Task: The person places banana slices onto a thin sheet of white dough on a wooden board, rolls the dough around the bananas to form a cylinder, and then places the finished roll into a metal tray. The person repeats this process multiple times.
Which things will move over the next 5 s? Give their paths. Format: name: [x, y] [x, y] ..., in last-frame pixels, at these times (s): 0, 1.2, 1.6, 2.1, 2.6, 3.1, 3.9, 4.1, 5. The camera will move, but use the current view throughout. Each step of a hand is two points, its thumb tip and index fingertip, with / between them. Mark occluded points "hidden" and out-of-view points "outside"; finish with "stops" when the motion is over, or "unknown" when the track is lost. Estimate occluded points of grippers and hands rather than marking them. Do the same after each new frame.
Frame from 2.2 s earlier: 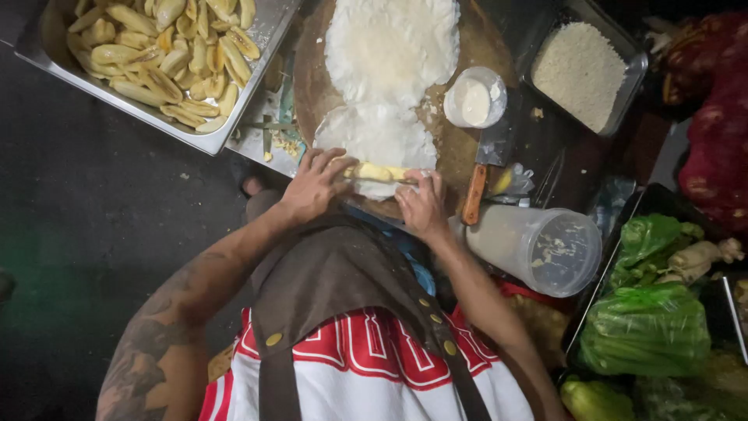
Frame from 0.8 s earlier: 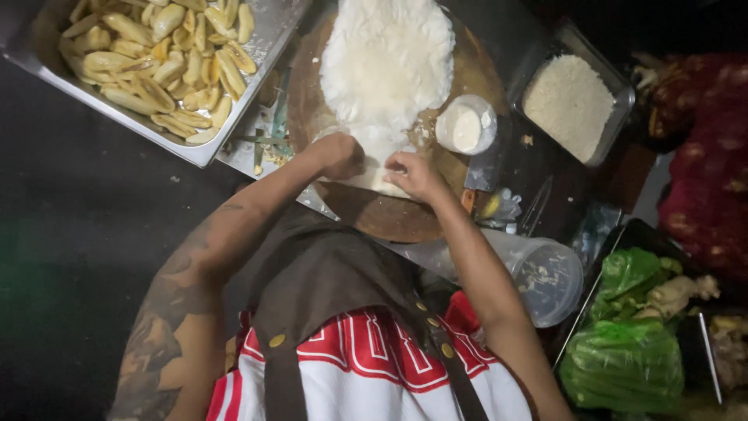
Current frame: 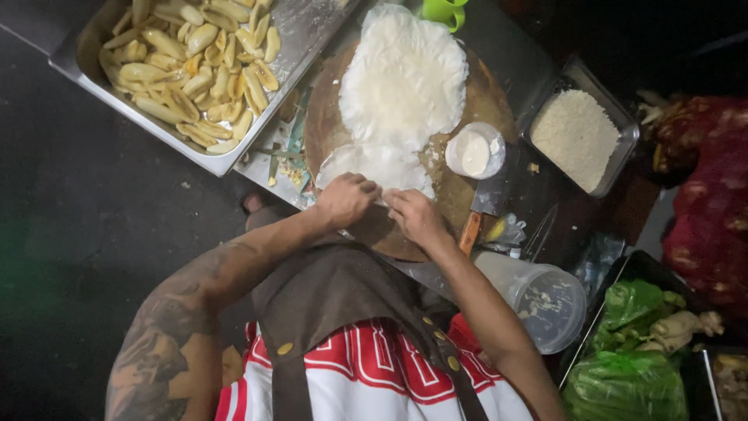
white dough wrapper for banana roll: [379, 181] [380, 198] [382, 196] [380, 193] [381, 190] [382, 189] [384, 180] [384, 181] [389, 174]
left hand: [372, 202]/[372, 198] [365, 215]/[364, 205] [362, 215]/[360, 199] [368, 205]/[361, 197] [362, 187]/[351, 192] [362, 185]/[350, 188] [366, 181]/[363, 177] [365, 182]/[367, 173] [376, 160]/[367, 168]
right hand: [387, 211]/[385, 200] [389, 220]/[386, 208] [393, 211]/[391, 206] [387, 216]/[390, 206] [387, 211]/[392, 202] [392, 206]/[400, 203] [397, 195]/[399, 186] [397, 198]/[398, 188] [403, 187]/[405, 179]

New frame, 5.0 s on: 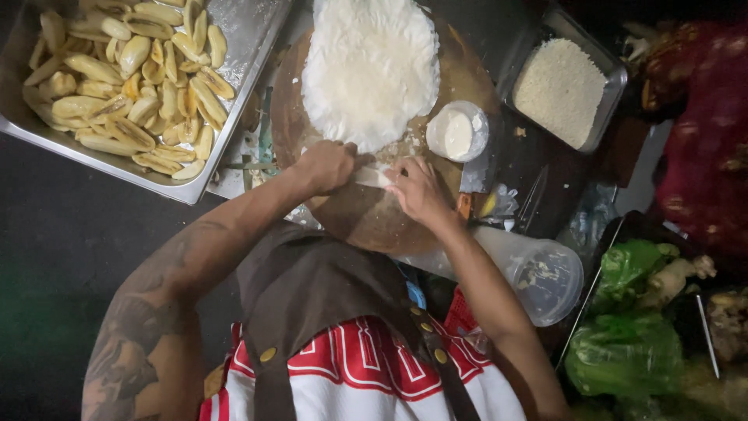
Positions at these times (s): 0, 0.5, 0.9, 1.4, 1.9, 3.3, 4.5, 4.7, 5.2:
white dough wrapper for banana roll: [369, 175] [373, 171] [368, 186] [359, 180] [346, 183] [356, 188] [357, 187] [335, 182] [359, 187]
left hand: [352, 166]/[345, 173] [360, 156]/[354, 162] [355, 190]/[358, 185] [346, 205]/[355, 193] [348, 214]/[354, 202] [348, 220]/[356, 199] stops
right hand: [386, 186]/[387, 177] [440, 142]/[435, 138] [437, 126]/[443, 135] [386, 160]/[377, 172] [329, 154]/[340, 172] [375, 157]/[375, 178] [387, 160]/[384, 164] [335, 169]/[334, 162] [402, 163]/[385, 168]

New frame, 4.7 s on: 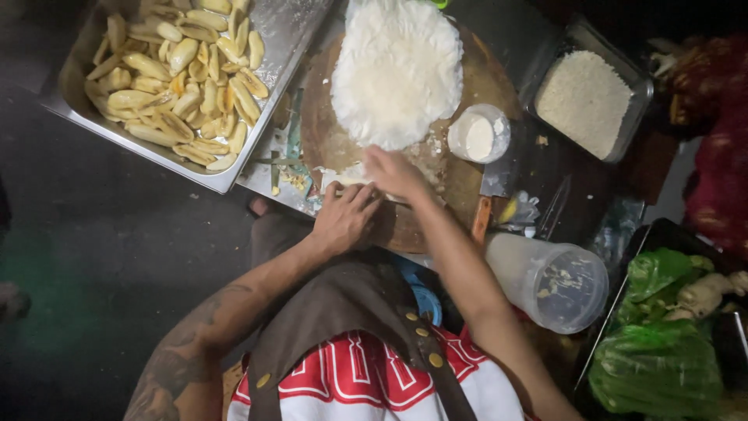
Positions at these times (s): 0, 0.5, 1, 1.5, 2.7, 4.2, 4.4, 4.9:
white dough wrapper for banana roll: [360, 179] [383, 185] [393, 180] [394, 176] [379, 171] [398, 175] [413, 178] [248, 94]
left hand: [373, 220]/[379, 200] [371, 220]/[380, 199] [373, 196]/[383, 188] [383, 173]/[384, 165] [364, 178]/[362, 160] [386, 176]/[395, 161] [409, 183]/[410, 174] [250, 112]/[252, 87]
right hand: [361, 166]/[360, 161] [426, 163]/[408, 168] [394, 199]/[401, 187] [411, 181]/[410, 178] [401, 179]/[403, 167] [447, 172]/[453, 153] [446, 196]/[451, 182] [394, 191]/[412, 172]

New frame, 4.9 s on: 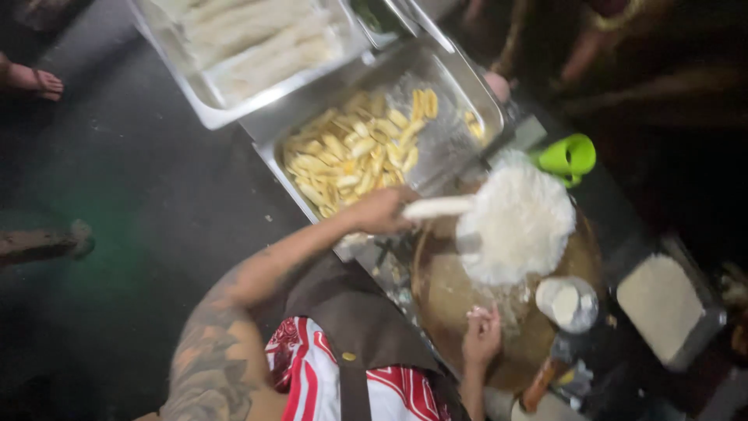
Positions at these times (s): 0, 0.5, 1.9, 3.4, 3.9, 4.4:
white dough wrapper for banana roll: [418, 209] [272, 35] [273, 15] hidden hidden hidden
left hand: [415, 224]/[422, 204] [275, 38]/[260, 28] [282, 70]/[266, 6] outside [280, 3]/outside [330, 53]/outside
right hand: [475, 313]/[495, 302] [457, 295]/[479, 289] [457, 296]/[475, 287] [465, 298]/[481, 289] [463, 281]/[474, 282] [490, 253]/[507, 246]

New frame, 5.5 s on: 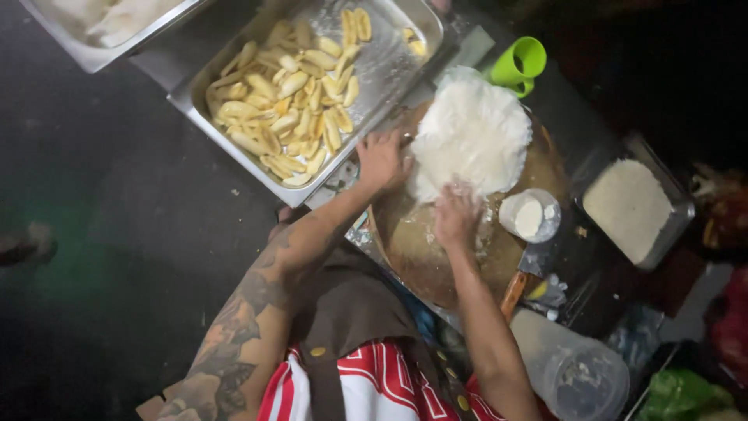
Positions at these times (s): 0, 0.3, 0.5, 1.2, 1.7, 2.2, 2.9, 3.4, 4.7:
thin white dough sheet: [467, 143] [455, 195] [425, 224] [432, 231] [433, 237] [438, 237] [431, 237] [425, 245] [428, 251]
left hand: [410, 161]/[403, 142] [421, 172]/[409, 151] [401, 209]/[399, 181] [437, 253]/[440, 241] [437, 245]/[439, 249] [433, 252]/[436, 250] [431, 248]/[445, 246] [428, 262]/[440, 248] [434, 247]/[431, 239]
right hand: [437, 203]/[443, 182] [491, 211]/[481, 204] [457, 233]/[454, 226] [451, 247]/[447, 246] [440, 247]/[451, 240] [450, 249]/[450, 243] [437, 250]/[447, 240] [445, 256]/[441, 256] [446, 238]/[445, 234]

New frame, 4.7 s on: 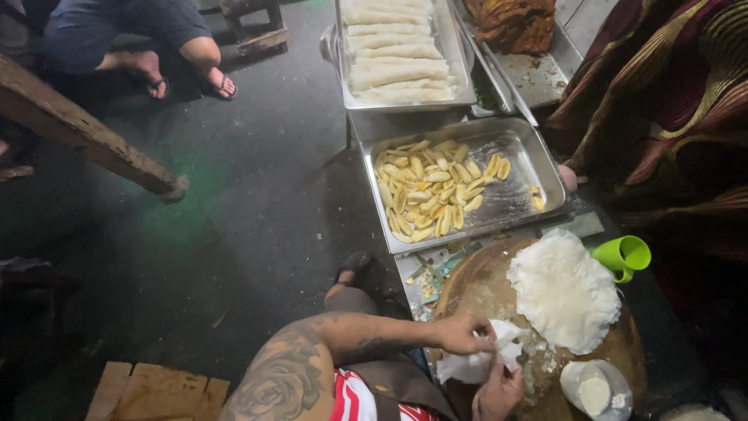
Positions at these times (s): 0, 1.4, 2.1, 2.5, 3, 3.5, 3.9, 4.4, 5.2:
left hand: [496, 345]/[492, 342] [506, 326]/[495, 330] [496, 347]/[488, 339] [495, 335]/[488, 333] [500, 343]/[503, 343] [502, 336]/[515, 333] [502, 341]/[506, 330] [495, 325]/[492, 328] [490, 318]/[501, 317]
right hand: [501, 356]/[502, 353] [513, 344]/[507, 343] [505, 344]/[506, 342] [518, 348]/[514, 352] [517, 350]/[507, 353] [495, 354]/[514, 340] [481, 349]/[509, 333] [513, 350]/[511, 344] [502, 349]/[498, 344]

